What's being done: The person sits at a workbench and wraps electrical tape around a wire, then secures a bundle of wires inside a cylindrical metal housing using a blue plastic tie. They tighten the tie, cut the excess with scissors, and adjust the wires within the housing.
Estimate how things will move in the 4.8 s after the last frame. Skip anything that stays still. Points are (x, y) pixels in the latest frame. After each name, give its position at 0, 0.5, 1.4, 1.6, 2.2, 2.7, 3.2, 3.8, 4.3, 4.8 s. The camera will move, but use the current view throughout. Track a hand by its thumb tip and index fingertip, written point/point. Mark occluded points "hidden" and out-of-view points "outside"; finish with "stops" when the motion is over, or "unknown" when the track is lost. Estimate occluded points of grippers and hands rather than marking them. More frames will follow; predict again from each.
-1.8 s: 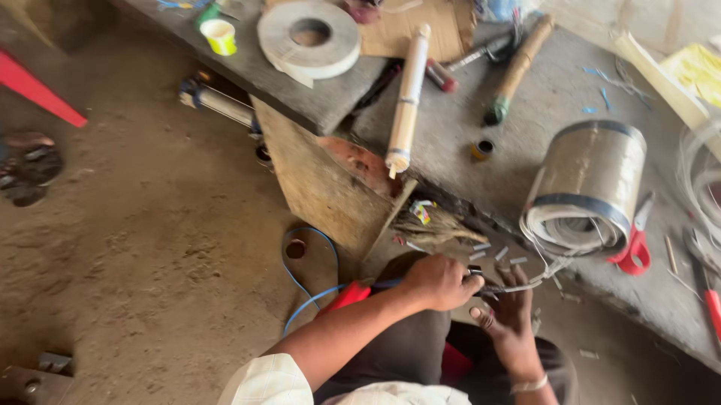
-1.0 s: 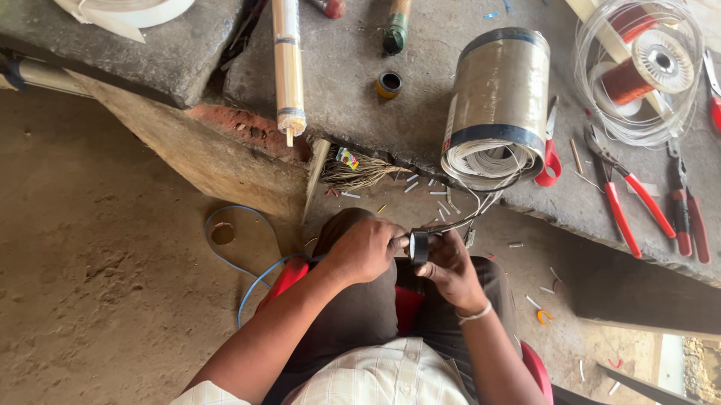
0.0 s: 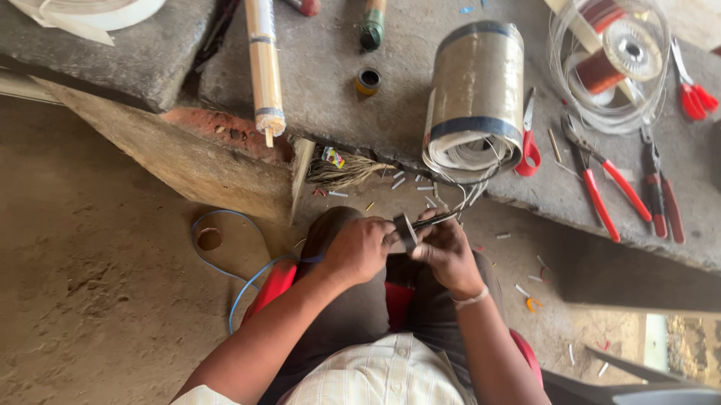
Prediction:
black electrical tape roll: (406, 233) (399, 226) (386, 200) (382, 203) (386, 193) (396, 186) (416, 175) (413, 168) (407, 181) (405, 196)
blue cable with taped wire leads: (309, 260) (292, 250) (280, 250) (270, 246) (270, 243) (285, 240) (306, 227) (301, 218) (297, 213) (280, 229)
left hand: (398, 236)/(390, 236) (382, 215)/(377, 214) (384, 228)/(377, 225) (372, 214)/(365, 215) (379, 212)/(372, 209) (397, 215)/(386, 213) (408, 206)/(397, 211) (403, 193)/(397, 189) (388, 185)/(380, 181) (384, 195)/(379, 198)
right hand: (413, 248)/(419, 217) (410, 252)/(411, 205) (385, 204)/(403, 194) (378, 236)/(379, 202) (378, 224)/(379, 192) (401, 187)/(411, 177) (421, 191)/(432, 172) (422, 185)/(424, 167) (417, 212)/(415, 173) (394, 214)/(392, 186)

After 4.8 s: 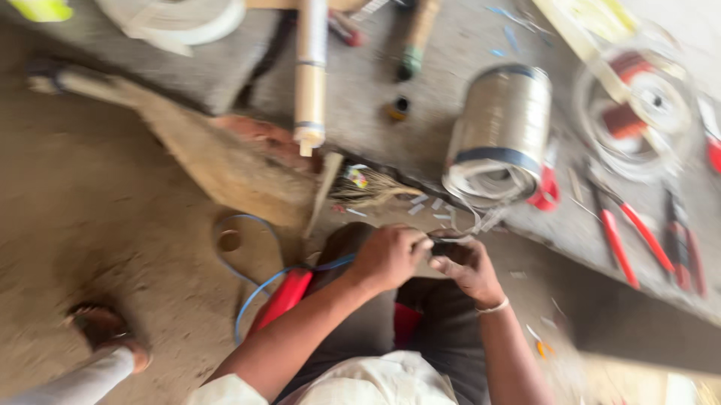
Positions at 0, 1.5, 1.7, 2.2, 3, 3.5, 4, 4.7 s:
black electrical tape roll: (444, 246) (439, 248) (441, 249) (431, 231) (440, 240) (440, 231) (441, 241) (457, 235)
blue cable with taped wire leads: (333, 263) (343, 276) (352, 284) (347, 281) (343, 273) (350, 273) (346, 265) (351, 267)
left hand: (427, 245)/(422, 246) (431, 255)/(424, 254) (441, 272)/(432, 270) (434, 256)/(430, 252) (433, 254)/(429, 250) (436, 258)/(432, 250) (434, 248)/(430, 244) (441, 259)/(434, 255)
right hand: (433, 262)/(433, 236) (454, 280)/(455, 243) (449, 241)/(460, 242) (488, 223)/(485, 223) (436, 262)/(438, 242) (435, 240)/(444, 232) (438, 256)/(435, 232) (442, 233)/(450, 229)

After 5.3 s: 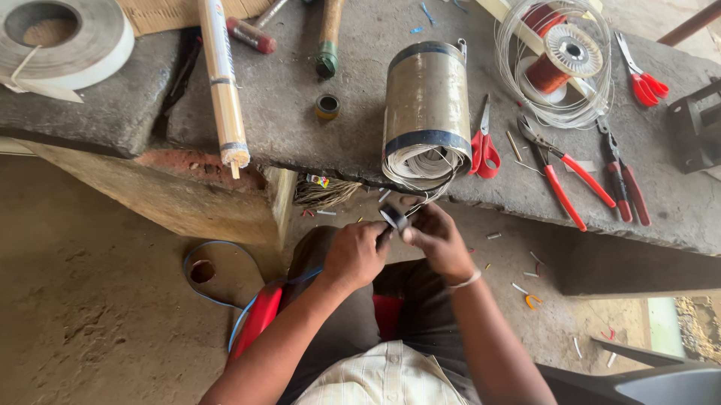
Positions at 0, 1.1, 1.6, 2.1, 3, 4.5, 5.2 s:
black electrical tape roll: (393, 216) (404, 216) (397, 200) (393, 191) (412, 184) (417, 185) (418, 192)
blue cable with taped wire leads: (305, 275) (305, 240) (318, 242) (316, 245) (317, 238) (327, 242) (320, 242)
left hand: (390, 235)/(383, 233) (392, 212)/(388, 210) (401, 214)/(395, 212) (403, 214)/(393, 217) (418, 212)/(409, 216) (421, 217)/(414, 217) (411, 211)/(404, 211)
right hand: (403, 235)/(404, 206) (400, 232)/(398, 206) (394, 216)/(393, 200) (396, 206)/(397, 192) (415, 177)/(412, 166) (417, 191)/(415, 178) (423, 203)/(419, 189)

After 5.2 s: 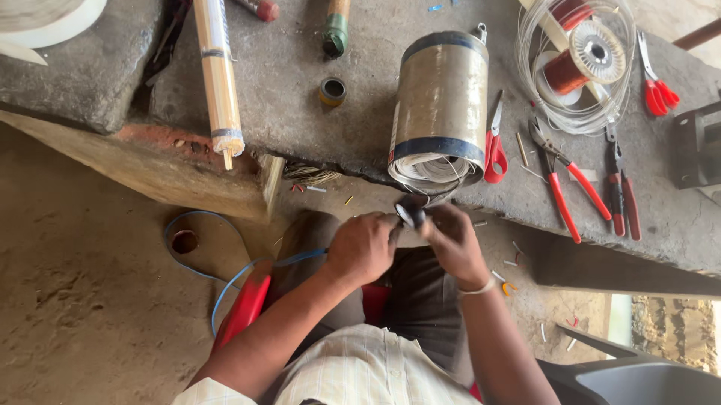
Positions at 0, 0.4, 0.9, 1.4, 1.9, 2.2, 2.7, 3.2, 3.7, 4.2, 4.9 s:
black electrical tape roll: (410, 213) (415, 229) (407, 201) (417, 232) (418, 206) (411, 216) (408, 212) (417, 228) (411, 201) (412, 226) (412, 211)
left hand: (401, 232)/(394, 229) (401, 233)/(398, 230) (405, 234)/(397, 234) (403, 237)/(403, 224) (413, 247)/(406, 244) (406, 231)/(396, 232) (405, 233)/(397, 232) (401, 226)/(397, 225) (404, 231)/(399, 231) (402, 224)/(399, 217) (408, 237)/(402, 234)
right hand: (415, 226)/(411, 208) (418, 241)/(416, 216) (407, 214)/(410, 199) (417, 241)/(417, 215) (414, 203)/(417, 193) (431, 208)/(421, 200) (413, 214)/(410, 201) (411, 242)/(411, 213) (408, 211)/(411, 195) (408, 238)/(405, 205) (417, 236)/(417, 200)

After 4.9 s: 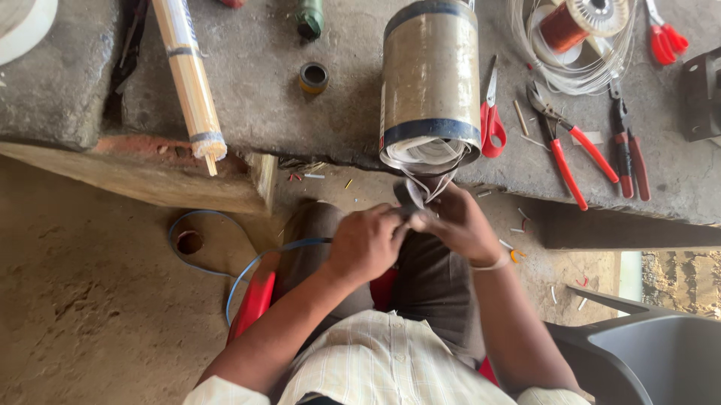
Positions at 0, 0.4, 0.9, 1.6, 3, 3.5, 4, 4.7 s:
black electrical tape roll: (410, 196) (419, 210) (418, 200) (420, 203) (429, 225) (502, 223) (541, 146) (541, 146)
blue cable with taped wire leads: (306, 242) (299, 245) (306, 243) (305, 246) (296, 266) (300, 270) (389, 211) (389, 211)
left hand: (408, 223)/(401, 221) (405, 210)/(399, 207) (411, 219)/(406, 219) (413, 219)/(407, 216) (439, 185)/(422, 186) (427, 199)/(420, 191) (453, 150)/(472, 99) (437, 135)/(453, 84)
right hand: (417, 222)/(414, 183) (418, 229)/(412, 202) (428, 218)/(414, 195) (433, 223)/(419, 205) (403, 260)/(433, 213) (475, 236)/(497, 222) (457, 154)/(497, 110) (463, 133)/(498, 95)

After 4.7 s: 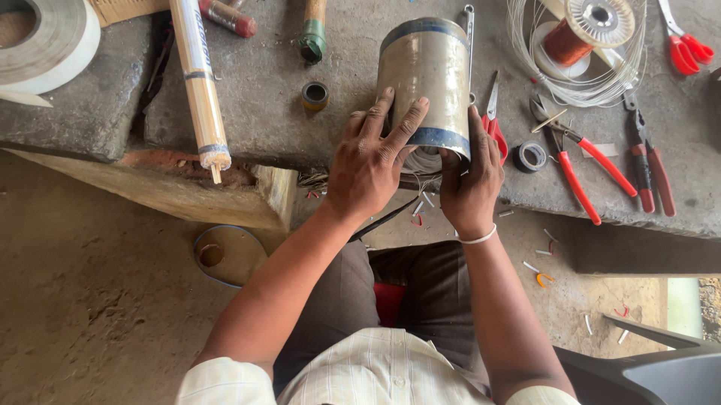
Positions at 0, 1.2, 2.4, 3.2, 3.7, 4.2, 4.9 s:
blue cable with taped wire leads: (377, 222) (318, 253) (320, 250) (313, 255) (319, 253) (318, 251) (316, 246)
left hand: (417, 150)/(424, 100) (414, 205)/(432, 180) (428, 188)/(432, 171) (410, 199)/(416, 185) (426, 211)/(421, 174) (410, 207)/(426, 184) (407, 199)/(416, 184)
right hand: (443, 148)/(475, 110) (454, 160)/(474, 131) (455, 155)/(472, 129) (460, 157)/(470, 126) (461, 155)/(472, 124) (463, 157)/(473, 126) (430, 184)/(471, 157)

